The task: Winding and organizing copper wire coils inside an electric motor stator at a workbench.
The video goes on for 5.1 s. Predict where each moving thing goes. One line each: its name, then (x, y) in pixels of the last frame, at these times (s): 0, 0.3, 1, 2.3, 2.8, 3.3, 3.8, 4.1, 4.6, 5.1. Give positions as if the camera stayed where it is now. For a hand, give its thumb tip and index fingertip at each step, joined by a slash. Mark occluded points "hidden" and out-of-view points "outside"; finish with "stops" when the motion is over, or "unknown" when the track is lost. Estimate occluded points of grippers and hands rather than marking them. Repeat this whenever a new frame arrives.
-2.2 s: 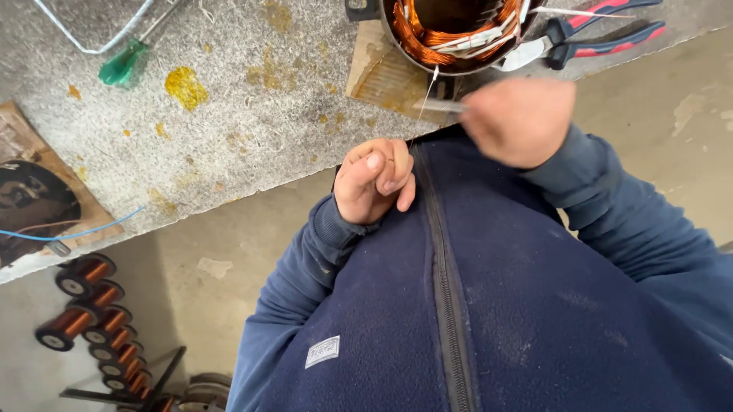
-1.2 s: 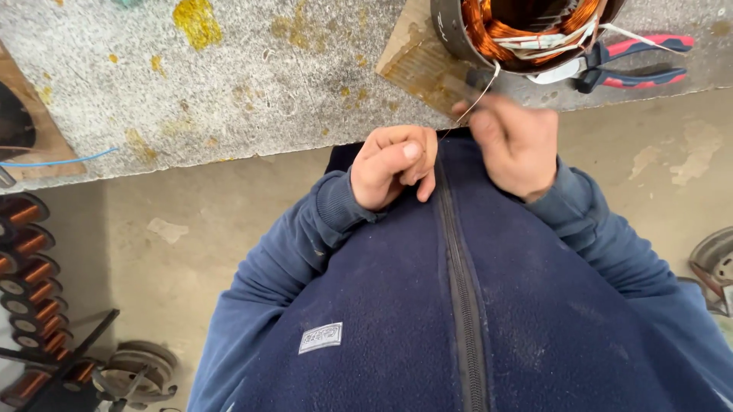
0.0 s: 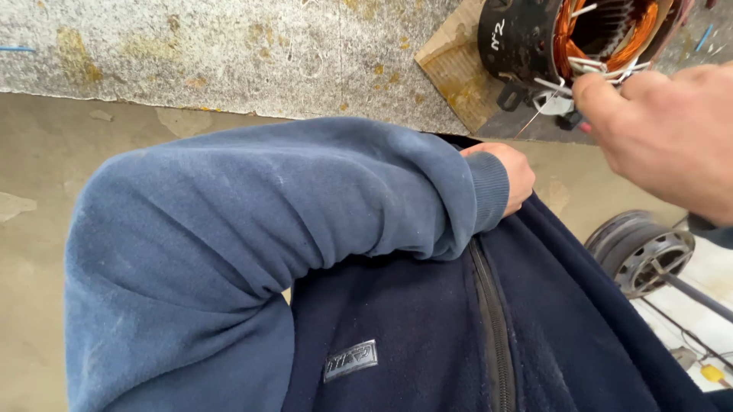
steel knife blade: (586, 71) (590, 97) (597, 147) (609, 137) (559, 173) (625, 143) (674, 75) (715, 17) stops
red and black handled cutting pliers: (569, 111) (569, 111) (569, 111) (569, 111) (569, 111) (569, 111) (569, 111) (593, 128) (563, 183) (534, 165)
left hand: (474, 199)/(478, 197) (480, 192)/(478, 190) (506, 201)/(480, 195) (473, 164)/(443, 183) (438, 160)/(416, 179) (541, 101)/(515, 132) (439, 162)/(420, 183) (443, 118)/(436, 123) (512, 138)/(505, 160) (516, 136)/(531, 140)
right hand: (601, 125)/(585, 84) (611, 129)/(590, 79) (535, 146)/(515, 161) (524, 112)/(520, 145) (483, 176)/(482, 198) (609, 131)/(603, 130) (650, 93)/(639, 118) (581, 135)/(615, 101) (560, 173)/(540, 177) (527, 194)/(521, 144)

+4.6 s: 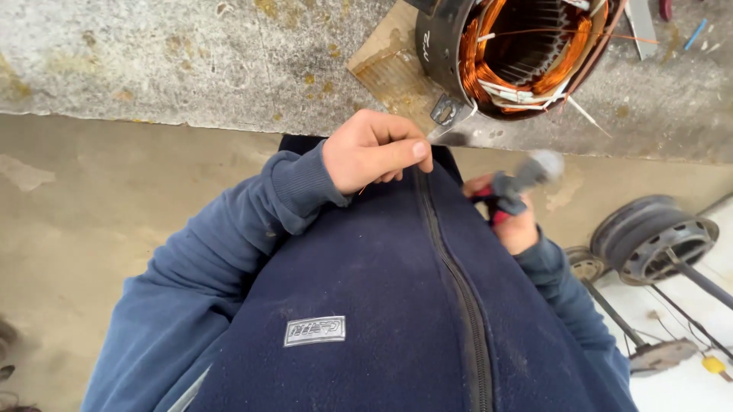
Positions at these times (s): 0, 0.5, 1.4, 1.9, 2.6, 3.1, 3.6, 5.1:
red and black handled cutting pliers: (510, 190) (464, 175) (467, 169) (469, 168) (470, 165) (533, 101) (527, 93) (613, 71)
motor stator with copper windings: (521, 48) (521, 48) (521, 48) (521, 48) (521, 48) (521, 48) (521, 48) outside
left hand: (425, 149)/(425, 172) (426, 148)/(447, 152) (416, 152)/(436, 151) (418, 151)/(436, 148) (395, 165)/(413, 146) outside unknown
right hand: (507, 180)/(489, 182) (465, 203)/(459, 149) (476, 196)/(467, 138) (475, 191)/(465, 136) (475, 180)/(479, 144) (523, 118)/(547, 71) (502, 102)/(542, 70) (424, 73)/outside

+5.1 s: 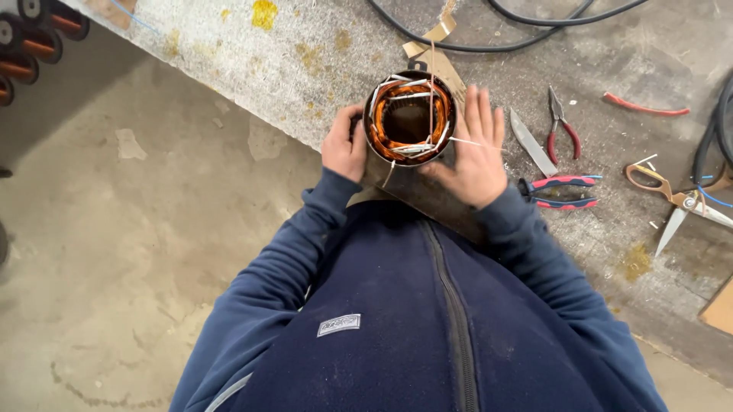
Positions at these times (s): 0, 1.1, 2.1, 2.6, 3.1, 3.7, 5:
steel knife blade: (531, 143) hidden (529, 142) (385, 149) (370, 148) (351, 138) (400, 146)
red and black handled cutting pliers: (552, 191) (569, 189) (519, 184) stops
motor stator with copper windings: (410, 118) (437, 144) stops
left hand: (359, 122)/(360, 110) (358, 197)/(352, 217) (396, 224)/(397, 220) (381, 221)/(383, 216) (373, 217)/(374, 214) (371, 228)/(364, 215) (365, 210)/(375, 223)
right hand: (423, 174)/(456, 101) (567, 214)/(580, 197) (543, 172)/(549, 165) (428, 194)/(422, 176) (416, 197)/(408, 181) (414, 185)/(397, 163) (428, 201)/(418, 182)

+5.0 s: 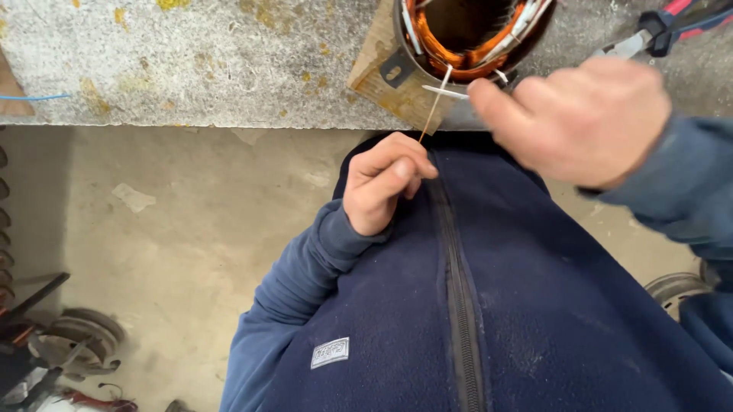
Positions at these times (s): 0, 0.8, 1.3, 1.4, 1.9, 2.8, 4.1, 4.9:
steel knife blade: (449, 93) (435, 125) (451, 105) (443, 118) (468, 130) (435, 103) (449, 97) (428, 110)
left hand: (414, 169)/(432, 176) (386, 148)/(405, 164) (387, 147)/(404, 162) (386, 145)/(404, 160) (395, 132)/(406, 90) (414, 125)/(412, 121) (429, 138)/(409, 153) (389, 122)/(383, 152)
right hand: (502, 125)/(478, 100) (488, 131)/(465, 107) (488, 129)/(477, 110) (488, 135)/(475, 113) (468, 159)/(469, 129) (452, 125)/(449, 107) (468, 125)/(487, 125) (452, 128)/(457, 107)

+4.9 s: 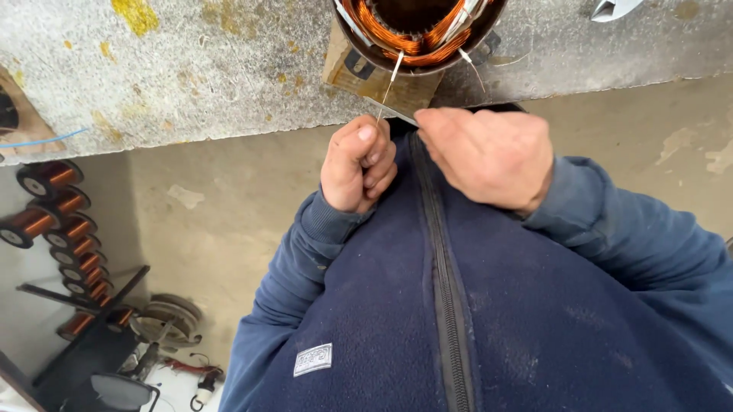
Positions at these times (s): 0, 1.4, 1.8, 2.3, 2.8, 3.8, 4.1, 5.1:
steel knife blade: (396, 113) (400, 122) (408, 118) (417, 104) (423, 100) (426, 116) (425, 115) (418, 113)
left hand: (365, 126)/(365, 157) (385, 136)/(385, 164) (386, 136)/(386, 163) (384, 138)/(382, 165) (380, 138)/(377, 165) (370, 138)/(364, 169) (373, 138)/(366, 169) (411, 151)/(390, 163)
right hand: (427, 128)/(425, 108) (418, 144)/(394, 108) (421, 130)/(395, 99) (427, 130)/(404, 99) (431, 128)/(408, 101) (424, 117)/(427, 98) (423, 118)/(419, 103) (472, 135)/(445, 106)

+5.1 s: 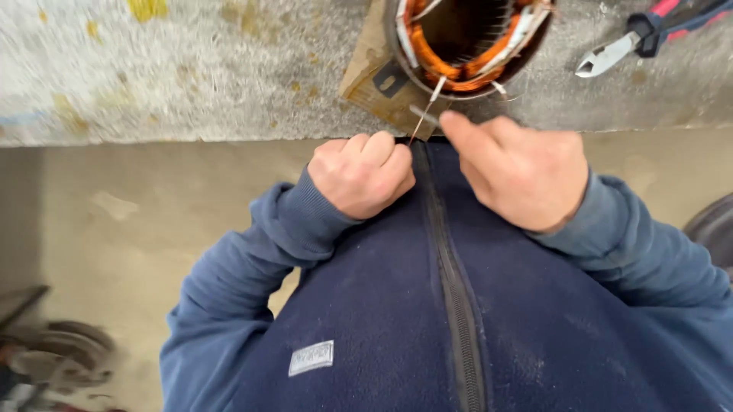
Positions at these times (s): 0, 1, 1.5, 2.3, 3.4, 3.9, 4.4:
steel knife blade: (428, 117) (396, 133) (417, 129) outside outside stops
red and black handled cutting pliers: (651, 32) (651, 32) (651, 32) (651, 32) (488, 126) (463, 126) (458, 125)
left hand: (403, 158)/(385, 167) (419, 140)/(419, 167) (405, 144)/(400, 171) (433, 111)/(435, 109) (417, 126)/(429, 146) (404, 126)/(428, 130) (400, 128)/(420, 133)
right hand: (463, 148)/(444, 118) (462, 138)/(447, 127) (465, 136)/(448, 136) (665, 20)/outside (501, 161)/(467, 118) (484, 151)/(443, 98) (481, 147)/(443, 102)

